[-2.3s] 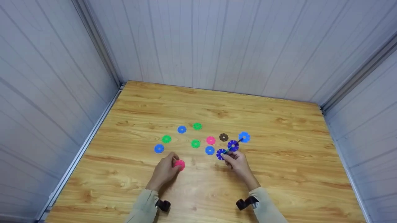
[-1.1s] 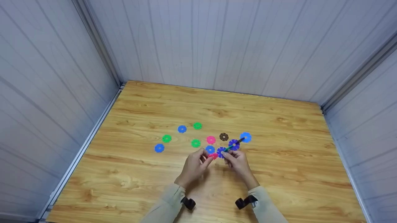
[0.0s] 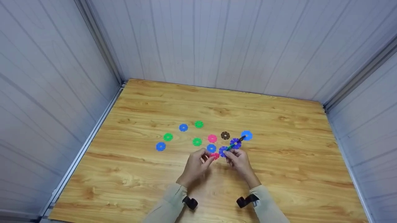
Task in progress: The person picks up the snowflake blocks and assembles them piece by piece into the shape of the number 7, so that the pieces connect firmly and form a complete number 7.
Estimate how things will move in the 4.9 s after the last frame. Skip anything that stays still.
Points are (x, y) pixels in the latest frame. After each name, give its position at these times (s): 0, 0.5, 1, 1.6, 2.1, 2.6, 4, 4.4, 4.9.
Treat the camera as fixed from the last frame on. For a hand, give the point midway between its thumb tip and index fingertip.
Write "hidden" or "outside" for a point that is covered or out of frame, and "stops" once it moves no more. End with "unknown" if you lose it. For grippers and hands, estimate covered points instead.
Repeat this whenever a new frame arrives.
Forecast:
multicolored snowflake block chain: (236, 143) (235, 144) (235, 143) (234, 143) (228, 137) (225, 136) (232, 131) stops
pink snowflake block: (215, 155) (216, 155) (217, 155) (220, 157) (220, 157) (223, 156) (232, 151) stops
left hand: (211, 156) (213, 156) (215, 156) (218, 156) (217, 152) (219, 152) (211, 145) (212, 148) (211, 148)
right hand: (224, 153) (223, 153) (224, 153) (224, 155) (224, 155) (223, 156) (232, 151) stops

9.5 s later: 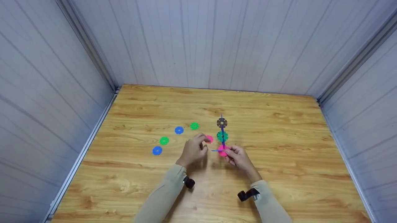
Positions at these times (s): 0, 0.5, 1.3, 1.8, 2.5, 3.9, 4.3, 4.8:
pink snowflake block: (209, 139) (209, 140) (209, 141) (207, 144) (206, 147) (210, 149) stops

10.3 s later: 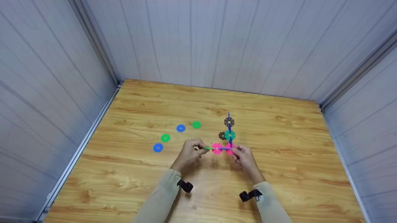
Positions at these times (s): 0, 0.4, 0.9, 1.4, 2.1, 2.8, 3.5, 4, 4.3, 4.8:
blue snowflake block: (158, 147) (158, 147) (158, 147) (158, 147) (158, 147) (158, 147) (159, 149) (162, 150) (174, 150) (194, 147)
left hand: (207, 149) (209, 148) (209, 147) (204, 146) (182, 142) (161, 143) (159, 147) (163, 148) (172, 147) (191, 145)

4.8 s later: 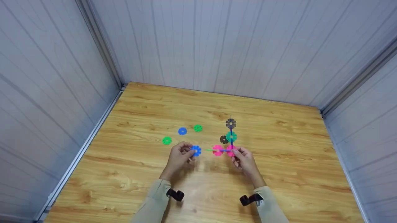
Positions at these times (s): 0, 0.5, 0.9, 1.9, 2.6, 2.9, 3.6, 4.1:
blue snowflake block: (195, 151) (200, 150) (202, 151) (205, 152) (208, 153) stops
left hand: (192, 148) (196, 147) (198, 148) (202, 150) (205, 151) (203, 149) (204, 153) (204, 154)

